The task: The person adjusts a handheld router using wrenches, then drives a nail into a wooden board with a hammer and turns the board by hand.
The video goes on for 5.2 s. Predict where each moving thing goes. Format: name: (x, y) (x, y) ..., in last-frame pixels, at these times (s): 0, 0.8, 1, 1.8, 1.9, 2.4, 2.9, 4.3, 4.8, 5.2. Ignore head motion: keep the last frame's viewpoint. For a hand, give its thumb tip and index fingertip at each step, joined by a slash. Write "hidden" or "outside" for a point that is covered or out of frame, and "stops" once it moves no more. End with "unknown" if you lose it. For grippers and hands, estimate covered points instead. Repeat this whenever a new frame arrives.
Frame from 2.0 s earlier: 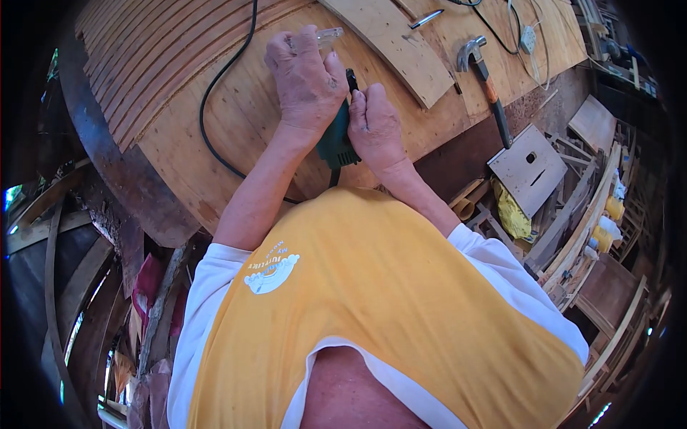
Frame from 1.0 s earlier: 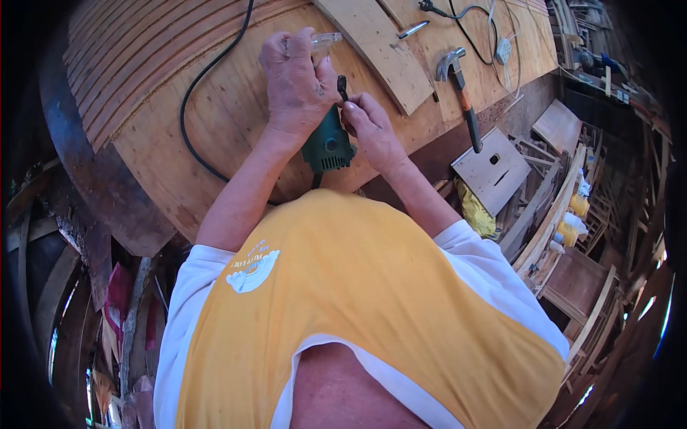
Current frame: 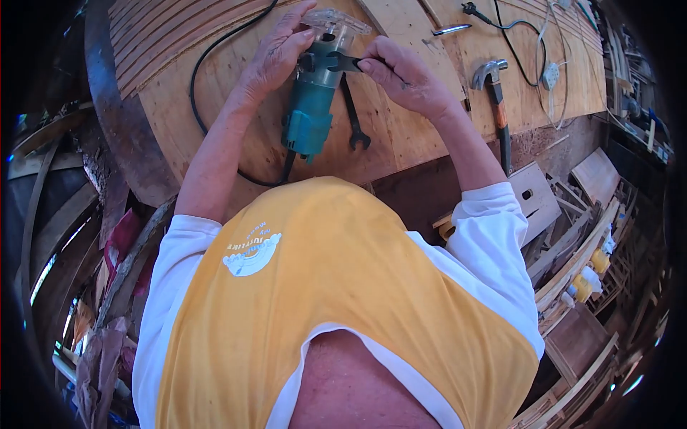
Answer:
flat black wrench: (363, 65) (331, 43) (332, 37) (342, 49) (340, 40) (333, 30) (344, 40) (321, 24) (315, 27) (324, 20)
left hand: (311, 36)/(327, 9) (329, 70)/(327, 39) (325, 70)/(323, 40) (315, 65)/(311, 35) (320, 67)/(311, 34) (316, 70)/(307, 35) (312, 64)/(305, 30) (323, 73)/(308, 35) (325, 71)/(303, 33) (318, 68)/(305, 32)
right hand: (363, 66)/(368, 61) (341, 50)/(327, 25) (339, 43)/(349, 19) (336, 64)/(357, 39) (334, 55)/(353, 29) (325, 52)/(345, 18) (324, 58)/(349, 34) (329, 29)/(338, 10) (321, 34)/(338, 10) (307, 40)/outside

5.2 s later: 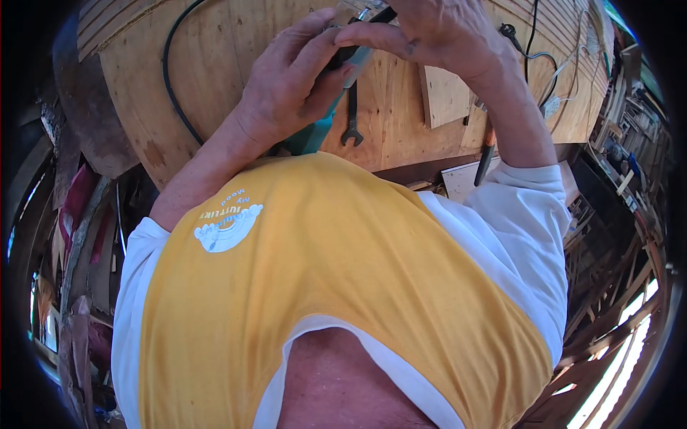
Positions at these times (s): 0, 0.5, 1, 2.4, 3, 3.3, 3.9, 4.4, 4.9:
flat black wrench: (381, 17) hidden hidden (379, 62) (380, 65) (380, 66) (381, 73) (382, 76) (381, 81)
left hand: (343, 67)/(347, 23) (348, 68)/(357, 29) (343, 65)/(346, 19) (350, 83)/(348, 53) (331, 74)/(349, 51) (335, 76)/(350, 50) (333, 78)/(352, 52) (335, 81)/(355, 58) (338, 80)/(359, 58)
right hand: (347, 34)/outside (342, 8)/outside (351, 12)/outside (383, 23)/(444, 14) (382, 24)/(441, 17) (383, 25)/(441, 21) (387, 38)/(440, 35) (395, 44)/(437, 42) (403, 53)/(428, 48)

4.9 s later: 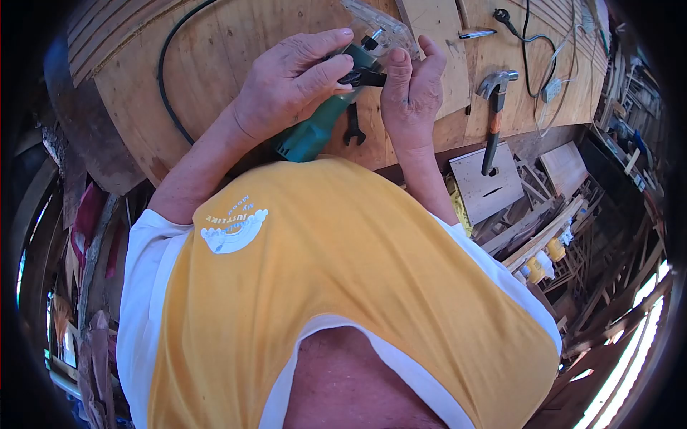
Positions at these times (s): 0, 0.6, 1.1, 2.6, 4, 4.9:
teal handheld router: (331, 105) (334, 104) (340, 98) (350, 108) (350, 126) (448, 164)
flat black wrench: (377, 79) (379, 83) (376, 87) (477, 77) (473, 81) (473, 81)
left hand: (333, 82)/(351, 59) (336, 85)/(349, 58) (342, 93)/(354, 59) (228, 128)/(207, 116) (334, 155)/(309, 124) (466, 216)/(458, 132)
right hand: (395, 50)/(421, 42) (395, 60)/(420, 44) (395, 60)/(422, 47) (478, 86)/(488, 81) (344, 169)/(356, 151) (430, 210)/(414, 128)

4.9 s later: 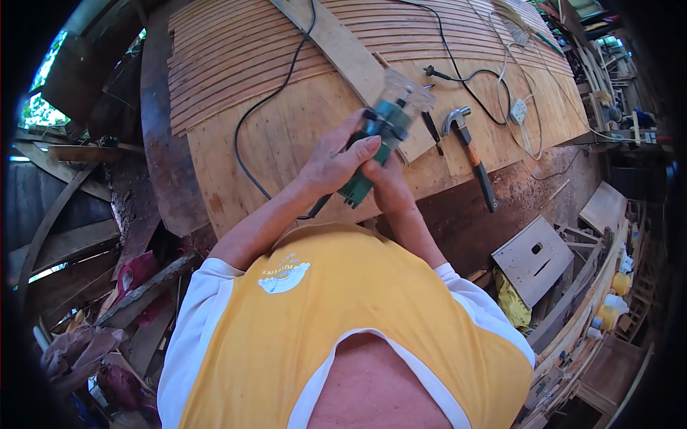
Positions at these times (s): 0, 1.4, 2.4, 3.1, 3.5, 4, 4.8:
teal handheld router: (378, 139) (489, 90) stops
long pale wooden board: (338, 48) (338, 48) (338, 48) (354, 68) (321, 52) (265, 1) (253, 15)
left hand: (384, 145)/(373, 118) (404, 88)/(410, 76) (310, 142)/(307, 135) (297, 159)/(296, 152) (327, 147)/(353, 141) (187, 80)/(251, 54) (152, 84)/(232, 66)
right hand: (368, 161)/(358, 135) (485, 87)/(484, 94) (407, 165)/(435, 126) (396, 168)/(427, 130) (366, 178)/(404, 127) (288, 83)/(349, 18) (256, 114)/(340, 6)

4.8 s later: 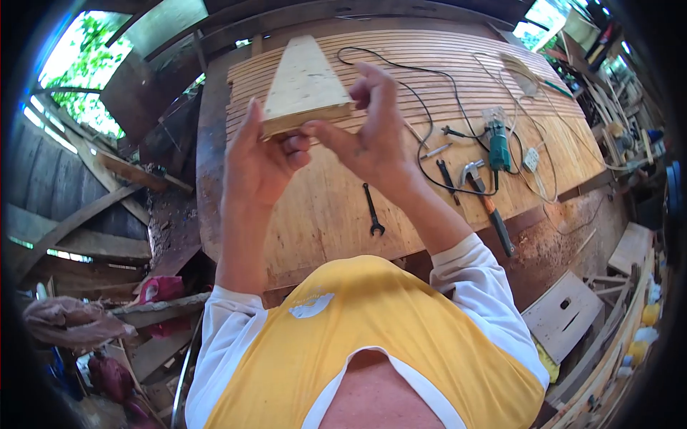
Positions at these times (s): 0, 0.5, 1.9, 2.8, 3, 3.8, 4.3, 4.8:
long pale wooden board: (304, 77) (287, 78) (292, 101) (270, 99) (264, 94) (269, 98) (258, 98) (258, 91)
left hand: (245, 103)/(294, 105) (231, 102)/(273, 105) (284, 154)/(306, 152) (219, 125)/(282, 112) (207, 115)/(271, 101) (225, 124)/(273, 113) (204, 119)/(254, 106) (195, 107)/(254, 97)
right hand: (307, 134)/(356, 72) (288, 133)/(359, 53) (294, 197)/(299, 145) (318, 92)/(281, 128) (311, 79)/(274, 118) (304, 91)/(276, 121) (301, 78)/(258, 116) (297, 68)/(255, 104)

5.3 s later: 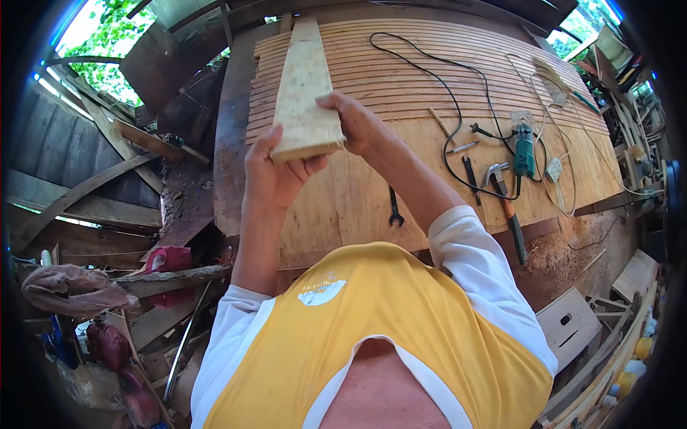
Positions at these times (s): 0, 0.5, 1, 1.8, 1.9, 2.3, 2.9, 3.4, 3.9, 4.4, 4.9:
long pale wooden board: (304, 84) (318, 112) (319, 120) (310, 104) (310, 103) (288, 93) (285, 91) (299, 115) (295, 112) (272, 125) (261, 115)
left hand: (271, 124)/(305, 112) (323, 164)/(336, 175) (325, 162)/(351, 159) (326, 168)/(352, 168) (325, 166)/(351, 168) (279, 129)/(319, 124) (250, 104)/(294, 96) (283, 142)/(319, 138) (317, 192)/(318, 186) (254, 224)/(252, 217) (246, 225)/(239, 226)
right hand: (316, 97)/(302, 103) (333, 177)/(337, 176) (339, 189)/(372, 169) (361, 174)/(357, 184) (359, 176)/(363, 183) (339, 144)/(326, 144) (330, 104)/(313, 114) (343, 153)/(327, 154) (378, 193)/(393, 180) (464, 192)/(477, 185) (504, 247)/(514, 256)

